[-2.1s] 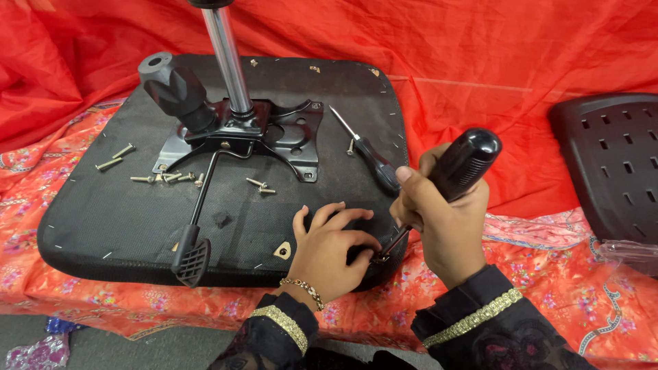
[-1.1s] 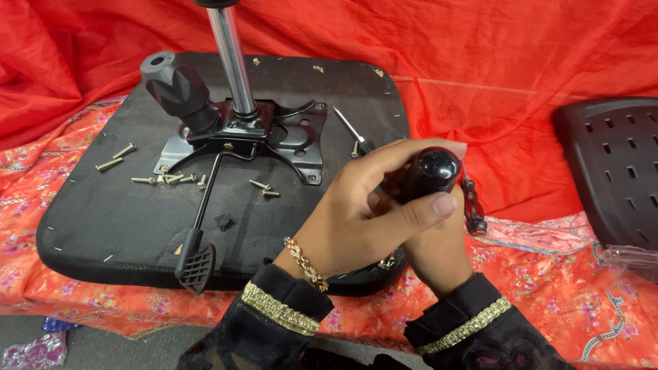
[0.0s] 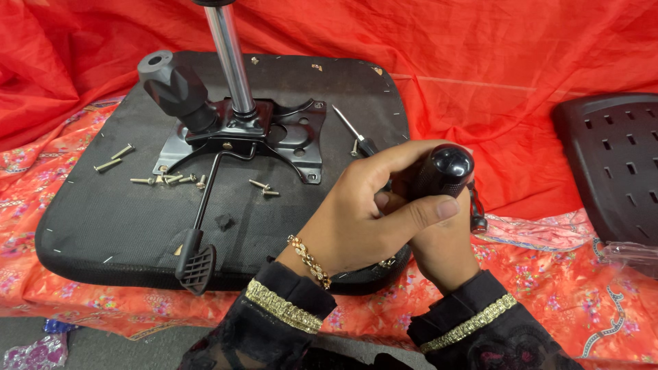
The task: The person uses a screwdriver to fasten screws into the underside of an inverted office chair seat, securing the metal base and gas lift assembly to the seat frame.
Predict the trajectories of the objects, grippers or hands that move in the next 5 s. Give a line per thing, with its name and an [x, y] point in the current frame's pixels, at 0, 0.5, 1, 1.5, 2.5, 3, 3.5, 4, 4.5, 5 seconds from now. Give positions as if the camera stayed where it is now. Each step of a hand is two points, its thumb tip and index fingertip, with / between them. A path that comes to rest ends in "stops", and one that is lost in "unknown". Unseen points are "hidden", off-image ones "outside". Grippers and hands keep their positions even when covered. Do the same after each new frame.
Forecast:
left hand: [450, 207]/[455, 154] [451, 207]/[454, 152] [459, 209]/[456, 150] [471, 213]/[442, 143] [384, 266]/[390, 256] [385, 265]/[381, 257] stops
right hand: [381, 198]/[402, 189] [382, 197]/[405, 188] [387, 199]/[406, 189] [404, 206]/[405, 177] [409, 199]/[487, 126] [422, 188]/[476, 114] [422, 182]/[468, 111] [419, 172]/[467, 116] [426, 170]/[465, 122] [444, 183]/[466, 125]

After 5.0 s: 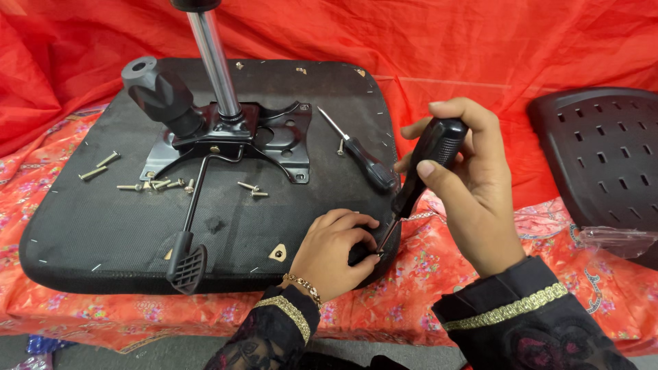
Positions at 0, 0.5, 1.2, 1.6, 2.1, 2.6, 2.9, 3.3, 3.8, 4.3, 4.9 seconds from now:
large black-handled screwdriver: [423, 171] [428, 169] [421, 173] [406, 176] [416, 171] [416, 167] [419, 171] stops
left hand: [374, 260]/[367, 254] [374, 262]/[367, 253] [375, 260]/[368, 252] [376, 259]/[370, 250] [374, 260]/[372, 250] [376, 260]/[369, 251] [375, 260]/[370, 250] [384, 263]/[377, 237] [419, 199]/[418, 156] [424, 208]/[432, 171] [419, 210]/[427, 174]
right hand: [425, 173]/[441, 117] [422, 159]/[441, 106] [403, 164]/[426, 115] [392, 170]/[403, 119] [408, 162]/[424, 113] [407, 163]/[428, 108] [403, 165]/[424, 120] [409, 162]/[421, 115] [428, 158]/[426, 113] [420, 159]/[423, 116] [415, 164]/[437, 113]

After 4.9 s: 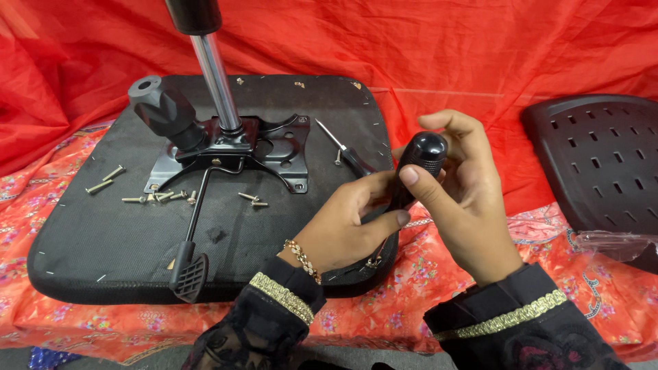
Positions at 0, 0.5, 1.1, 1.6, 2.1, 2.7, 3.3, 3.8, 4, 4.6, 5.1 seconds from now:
large black-handled screwdriver: [411, 182] [413, 186] [406, 185] [406, 187] [409, 179] [389, 187] [389, 186] [395, 178] [385, 173] stops
left hand: [412, 217]/[419, 183] [408, 228]/[407, 192] [405, 226]/[402, 193] [409, 234]/[400, 195] [371, 271]/[367, 255] [369, 271]/[367, 255] [372, 268]/[369, 256] [375, 268]/[363, 256] [376, 269]/[368, 250] [375, 269]/[364, 259] [371, 268]/[366, 257]
right hand: [406, 172]/[425, 124] [397, 178]/[400, 147] [399, 178]/[398, 144] [384, 183]/[389, 150] [406, 164]/[424, 115] [367, 183]/[388, 132] [365, 181]/[389, 130] [370, 179]/[403, 119] [377, 179]/[408, 114] [387, 173]/[409, 109] [381, 176]/[415, 108]

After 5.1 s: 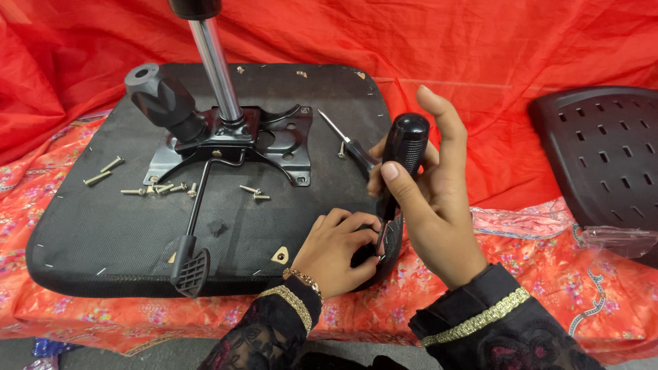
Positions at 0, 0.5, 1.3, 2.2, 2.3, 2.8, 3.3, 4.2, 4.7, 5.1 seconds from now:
large black-handled screwdriver: [398, 166] [401, 164] [412, 172] [403, 174] [407, 170] [403, 167] [410, 173] [397, 169] [399, 174] [404, 176]
left hand: [375, 263]/[370, 252] [379, 263]/[369, 251] [376, 264]/[372, 253] [374, 263]/[372, 252] [375, 264]/[370, 254] [379, 263]/[372, 247] [376, 265]/[368, 254] [378, 264]/[367, 255] [370, 183]/[391, 134] [413, 162]/[411, 125]
right hand: [389, 170]/[425, 99] [392, 171]/[426, 102] [383, 165]/[423, 108] [380, 168]/[402, 123] [384, 157]/[402, 117] [387, 167]/[411, 109] [381, 161]/[411, 120] [406, 158]/[399, 129] [401, 164]/[395, 142] [413, 190]/[410, 139]

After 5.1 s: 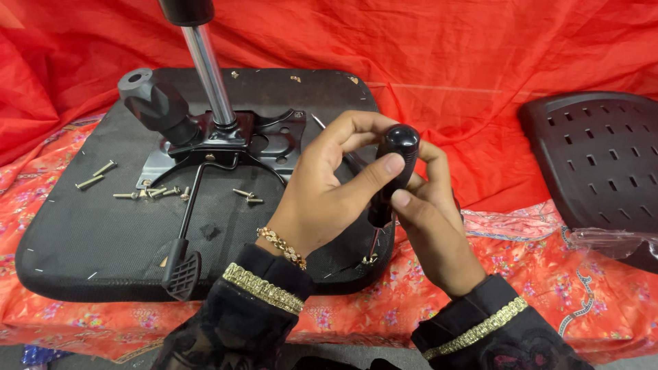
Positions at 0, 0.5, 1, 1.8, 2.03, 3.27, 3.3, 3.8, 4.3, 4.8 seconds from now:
large black-handled screwdriver: [390, 179] [387, 173] [398, 172] [406, 176] [409, 184] [411, 186] [407, 186] [404, 182] [405, 178] [396, 173]
left hand: [398, 165]/[395, 129] [409, 171]/[411, 114] [431, 192]/[426, 120] [416, 198]/[412, 137] [428, 214]/[411, 161] [432, 218]/[415, 183] [431, 220]/[417, 187] [418, 219]/[400, 165] [413, 210]/[408, 168] [400, 194]/[410, 161]
right hand: [399, 193]/[396, 143] [386, 195]/[387, 163] [391, 209]/[383, 175] [389, 215]/[378, 189] [380, 226]/[376, 193] [384, 231]/[379, 207] [383, 231]/[380, 210] [378, 225]/[381, 211] [384, 226]/[384, 182] [384, 215]/[379, 184]

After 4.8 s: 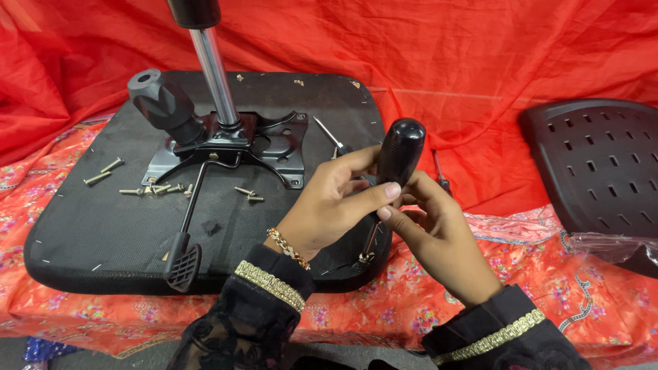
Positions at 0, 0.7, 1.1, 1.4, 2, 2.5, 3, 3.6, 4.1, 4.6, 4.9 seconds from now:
large black-handled screwdriver: [394, 172] [413, 175] [407, 174] [410, 177] [405, 175] [415, 178] [409, 174] [413, 176] [379, 175] [382, 180] [391, 181]
left hand: [396, 190]/[407, 161] [350, 258]/[364, 245] [364, 267]/[359, 252] [362, 264]/[366, 250] [364, 265]/[363, 253] [363, 262]/[367, 252] [362, 264]/[366, 251] [370, 260]/[363, 240] [386, 197]/[393, 150] [404, 206]/[407, 148] [419, 211]/[407, 167]
right hand: [382, 213]/[378, 183] [390, 201]/[387, 177] [394, 201]/[395, 168] [381, 200]/[388, 164] [381, 200]/[397, 166] [384, 191]/[395, 163] [378, 190]/[389, 160] [378, 197]/[397, 166] [368, 205]/[369, 170] [373, 218]/[373, 180] [377, 215]/[378, 171]

